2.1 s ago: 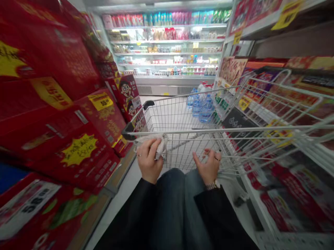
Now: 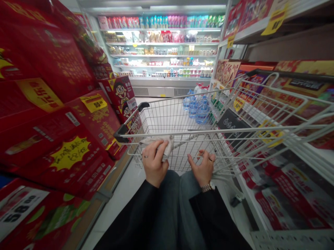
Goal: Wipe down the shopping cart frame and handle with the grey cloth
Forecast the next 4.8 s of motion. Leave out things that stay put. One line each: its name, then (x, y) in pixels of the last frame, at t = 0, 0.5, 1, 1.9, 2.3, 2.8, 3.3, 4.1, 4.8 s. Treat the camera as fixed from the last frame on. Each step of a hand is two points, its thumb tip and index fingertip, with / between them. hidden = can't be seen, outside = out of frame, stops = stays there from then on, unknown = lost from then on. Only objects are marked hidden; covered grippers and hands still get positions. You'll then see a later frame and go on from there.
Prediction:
grey cloth: (164, 144) (168, 143) (173, 145) (178, 144) (180, 145) (184, 144) (192, 144) (205, 148) (220, 143)
left hand: (163, 156)/(168, 143) (166, 156)/(171, 143) (169, 156)/(175, 144) (174, 156)/(180, 142) (176, 155)/(183, 142) (179, 155)/(187, 142) (186, 155)/(195, 142) (179, 155)/(184, 149) (185, 151)/(187, 148)
right hand: (189, 155)/(199, 152) (190, 155)/(199, 153) (190, 155)/(199, 152) (190, 155)/(199, 152) (190, 155)/(199, 152) (190, 155)/(199, 152) (194, 158)/(201, 149) (207, 149)/(212, 142) (220, 145)/(221, 138)

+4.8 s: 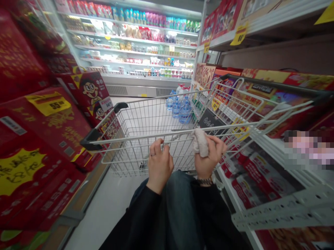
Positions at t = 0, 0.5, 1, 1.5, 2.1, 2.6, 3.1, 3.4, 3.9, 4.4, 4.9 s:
grey cloth: (200, 142) (198, 143) (202, 143) (216, 140) (235, 137) (254, 133) (227, 125) (248, 118) (185, 129) (215, 131) (165, 135)
left hand: (168, 154)/(170, 150) (168, 153)/(170, 151) (168, 153)/(169, 151) (168, 152)/(169, 150) (168, 152)/(169, 151) (168, 152)/(169, 151) (169, 152)/(170, 151) (171, 156)/(171, 152) (161, 158)/(157, 142) (158, 158)/(157, 142) (157, 159)/(157, 143)
right hand: (200, 144)/(201, 137) (200, 147)/(200, 138) (204, 148)/(204, 139) (215, 143)/(218, 138) (232, 139)/(236, 136) (249, 134)/(255, 133) (227, 128)/(225, 118) (245, 123)/(246, 116) (186, 133)/(183, 125) (213, 135)/(213, 128) (165, 139)/(163, 134)

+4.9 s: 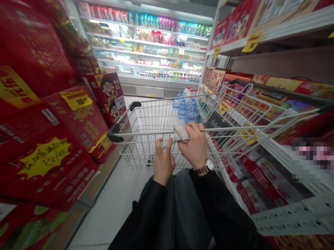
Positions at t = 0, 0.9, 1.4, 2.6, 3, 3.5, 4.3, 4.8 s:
grey cloth: (181, 133) (166, 131) (152, 132) (192, 130) (164, 157) (179, 154) (176, 161) (175, 165)
left hand: (169, 155)/(170, 140) (149, 155)/(137, 142) (135, 159)/(133, 141) (134, 157)/(131, 141) (134, 155)/(130, 141) (137, 156)/(131, 145) (154, 158)/(151, 149) (154, 158)/(151, 149)
right hand: (181, 136)/(179, 132) (165, 134)/(165, 133) (154, 136)/(153, 133) (191, 135)/(191, 126) (172, 159)/(163, 149) (182, 158)/(178, 151) (180, 163)/(177, 157) (179, 166)/(175, 162)

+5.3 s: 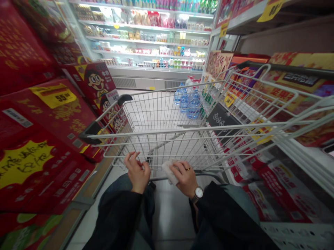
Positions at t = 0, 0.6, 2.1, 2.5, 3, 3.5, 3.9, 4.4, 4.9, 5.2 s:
grey cloth: (170, 172) (177, 170) (187, 169) (189, 169) (187, 169) (190, 170) stops
right hand: (172, 174)/(169, 167) (181, 173)/(177, 165) (189, 172)/(186, 163) (191, 172)/(188, 164) (189, 172)/(186, 164) (196, 173)/(190, 164) (198, 175)/(191, 166) (199, 174)/(193, 165) (196, 172)/(192, 164) (195, 172)/(193, 164)

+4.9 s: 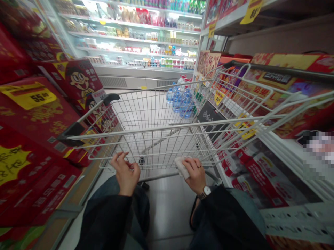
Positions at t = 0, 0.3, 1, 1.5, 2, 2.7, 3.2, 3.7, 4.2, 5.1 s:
grey cloth: (182, 167) (181, 167) (189, 165) (184, 166) (186, 167) (195, 165) (191, 166) (200, 163) (206, 161) (199, 163)
left hand: (133, 164)/(127, 153) (134, 163)/(128, 153) (142, 166)/(134, 158) (171, 176)/(176, 162) (173, 177)/(177, 163) (173, 176)/(176, 164) (173, 176)/(176, 163) (168, 177)/(174, 163) (161, 175)/(167, 162) (158, 173)/(160, 160)
right hand: (186, 170)/(182, 162) (185, 170)/(182, 162) (192, 168)/(189, 160) (189, 168)/(184, 161) (191, 169)/(187, 161) (198, 168)/(193, 159) (199, 171)/(192, 162) (205, 170)/(200, 159) (206, 165)/(207, 156) (201, 168)/(198, 157)

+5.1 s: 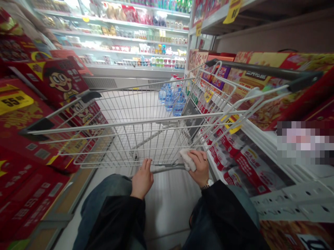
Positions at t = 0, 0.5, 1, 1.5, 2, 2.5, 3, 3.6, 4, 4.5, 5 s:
grey cloth: (188, 159) (189, 159) (185, 161) (182, 164) (177, 164) (180, 163) (177, 165) (177, 165) stops
left hand: (149, 172)/(151, 160) (147, 172)/(149, 160) (142, 172)/(143, 161) (141, 171)/(137, 163) (158, 174)/(160, 161) stops
right hand: (190, 164)/(187, 154) (191, 163)/(189, 154) (186, 164)/(184, 155) (183, 167)/(181, 157) (179, 165)/(176, 157) (182, 165)/(178, 157) (181, 167)/(176, 159) (183, 167)/(176, 159) (183, 171)/(176, 162) (184, 170)/(177, 162) (184, 173)/(176, 164)

